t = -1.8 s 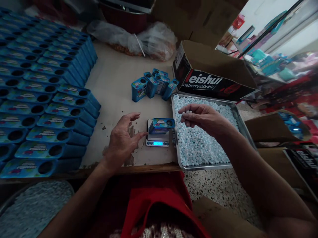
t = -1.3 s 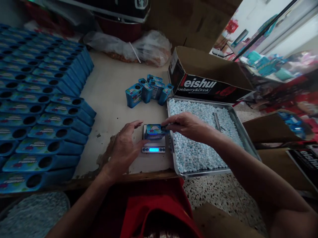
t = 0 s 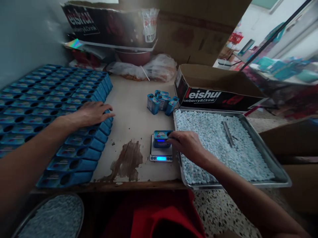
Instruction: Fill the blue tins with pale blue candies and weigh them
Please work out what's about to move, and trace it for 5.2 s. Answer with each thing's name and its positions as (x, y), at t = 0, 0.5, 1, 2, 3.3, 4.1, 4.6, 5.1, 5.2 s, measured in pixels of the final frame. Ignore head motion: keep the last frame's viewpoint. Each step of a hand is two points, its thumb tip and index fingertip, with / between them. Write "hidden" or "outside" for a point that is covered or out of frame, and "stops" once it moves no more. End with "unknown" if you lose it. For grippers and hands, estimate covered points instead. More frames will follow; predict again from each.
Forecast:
left hand: (113, 114)/(110, 110) (124, 148)/(131, 136) (146, 151)/(147, 135) (167, 149)/(161, 139) (167, 146)/(161, 140) (140, 154)/(138, 144) (161, 146)/(160, 131) (165, 148)/(162, 133) (167, 146)/(163, 136)
right hand: (168, 140)/(170, 141) (199, 150)/(197, 138) (198, 138)/(197, 138) (192, 140)/(189, 140) (194, 135)/(189, 132) (212, 143)/(214, 133) (195, 139)/(193, 138) (195, 132)/(191, 130) (193, 133)/(189, 128)

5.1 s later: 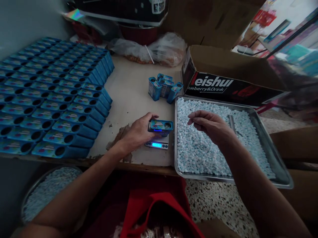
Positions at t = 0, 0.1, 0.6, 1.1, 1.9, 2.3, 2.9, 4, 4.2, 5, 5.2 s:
blue candy tin: (160, 128) (162, 127) (179, 116) (171, 116) (111, 68) (105, 85) (101, 84) stops
blue candy tin: (155, 89) (155, 89) (155, 89) (155, 89) (154, 91) (158, 110) (159, 124) stops
left hand: (161, 134)/(160, 119) (163, 132)/(160, 122) (172, 114)/(179, 110) (173, 121)/(168, 112) (114, 69)/(114, 60) (101, 85)/(104, 78) (160, 130)/(159, 116) (127, 102)/(124, 91) (132, 99)/(130, 91) (150, 129)/(147, 110) (156, 133)/(152, 116)
right hand: (195, 120)/(190, 117) (192, 121)/(189, 116) (190, 115)/(185, 118) (196, 109)/(193, 101) (149, 83)/(152, 82) (156, 106)/(162, 109) (162, 119)/(165, 126) unknown

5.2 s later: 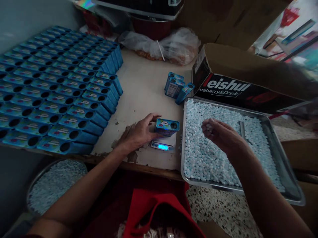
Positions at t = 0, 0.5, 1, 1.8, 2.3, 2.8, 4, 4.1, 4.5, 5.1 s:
blue candy tin: (167, 127) (166, 128) (167, 127) (134, 61) (120, 79) (116, 76) stops
blue candy tin: (184, 93) (184, 93) (184, 93) (184, 93) (175, 101) (169, 131) (167, 130) (167, 130) (175, 128) (197, 120)
left hand: (163, 136)/(161, 117) (169, 135)/(165, 123) (166, 134)/(162, 119) (133, 62)/(138, 51) (124, 79)/(123, 74) (126, 76)/(127, 65) (160, 140)/(160, 122) (161, 139)/(161, 122) (170, 128)/(175, 122) (188, 118)/(194, 113)
right hand: (208, 120)/(205, 124) (203, 120)/(201, 120) (193, 122)/(186, 120) (195, 90)/(192, 86) (183, 103)/(187, 105) (187, 127)/(187, 127) (181, 123)/(186, 125) (180, 122)/(184, 124) (197, 124)/(198, 121) (206, 121)/(200, 122)

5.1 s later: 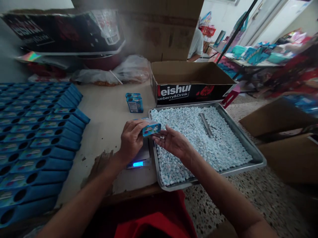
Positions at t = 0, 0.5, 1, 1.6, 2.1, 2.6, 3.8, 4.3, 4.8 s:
blue candy tin: (151, 130) (108, 124) (129, 144) (128, 148) (130, 149) (61, 100) hidden hidden hidden
blue candy tin: (135, 105) (135, 105) (133, 105) (144, 110) (163, 128) (134, 150) (137, 149) (137, 149) (144, 139)
left hand: (145, 130)/(149, 125) (113, 127)/(105, 121) (133, 149)/(130, 141) (113, 143)/(111, 132) (133, 150)/(131, 133) (68, 96)/(56, 86) (94, 112)/(87, 101) (121, 161)/(118, 142) (139, 141)/(143, 136)
right hand: (165, 127)/(158, 130) (158, 114)/(156, 109) (129, 100)/(129, 101) (136, 99)/(145, 105) (152, 122)/(168, 127) (127, 155)/(141, 152) (174, 139)/(177, 137) (174, 144)/(173, 140) (163, 131)/(164, 131)

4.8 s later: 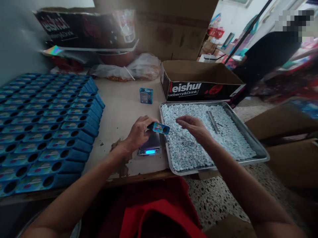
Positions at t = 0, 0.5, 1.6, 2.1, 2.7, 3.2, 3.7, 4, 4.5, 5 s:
blue candy tin: (159, 128) (178, 113) (150, 134) (150, 134) (150, 134) (164, 123) (168, 112) (152, 130) (149, 133) (149, 133)
left hand: (155, 129)/(159, 125) (175, 110)/(181, 109) (131, 137)/(124, 127) (127, 137)/(120, 127) (138, 138)/(131, 126) (157, 123)/(164, 119) (166, 117)/(163, 110) (154, 134)/(148, 127) (126, 129)/(120, 121) (132, 126)/(130, 121)
right hand: (177, 122)/(177, 122) (184, 113)/(179, 114) (188, 113)/(191, 115) (183, 115)/(185, 116) (173, 119)/(173, 119) (180, 110)/(173, 115) (180, 114)/(178, 116) (180, 116)/(179, 115) (186, 116)/(188, 112) (182, 116)/(183, 114)

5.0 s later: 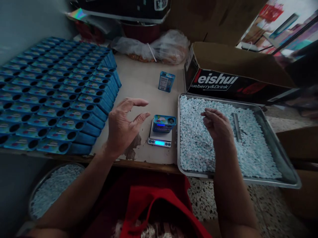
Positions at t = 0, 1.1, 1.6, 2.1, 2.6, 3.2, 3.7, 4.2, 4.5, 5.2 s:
blue candy tin: (164, 124) (162, 110) (117, 59) (111, 62) hidden hidden hidden hidden hidden hidden
blue candy tin: (166, 81) (165, 82) (164, 86) (163, 106) (162, 126) (162, 126) (162, 126) (162, 125) (167, 124) (193, 109)
left hand: (150, 112)/(148, 105) (158, 110)/(163, 106) (118, 60)/(122, 54) (118, 69)/(115, 60) (116, 133)/(126, 123) (125, 141)/(136, 134) (143, 129)/(146, 117) (152, 130)/(154, 119) (162, 124)/(167, 120) (189, 104)/(196, 103)
right hand: (205, 112)/(207, 111) (167, 74)/(167, 73) (161, 86)/(164, 87) (168, 107)/(169, 106) (191, 135)/(190, 129) (213, 129)/(211, 128) (195, 124)/(196, 124) (185, 121)/(188, 121) (193, 124)/(194, 119) (204, 111)/(197, 111)

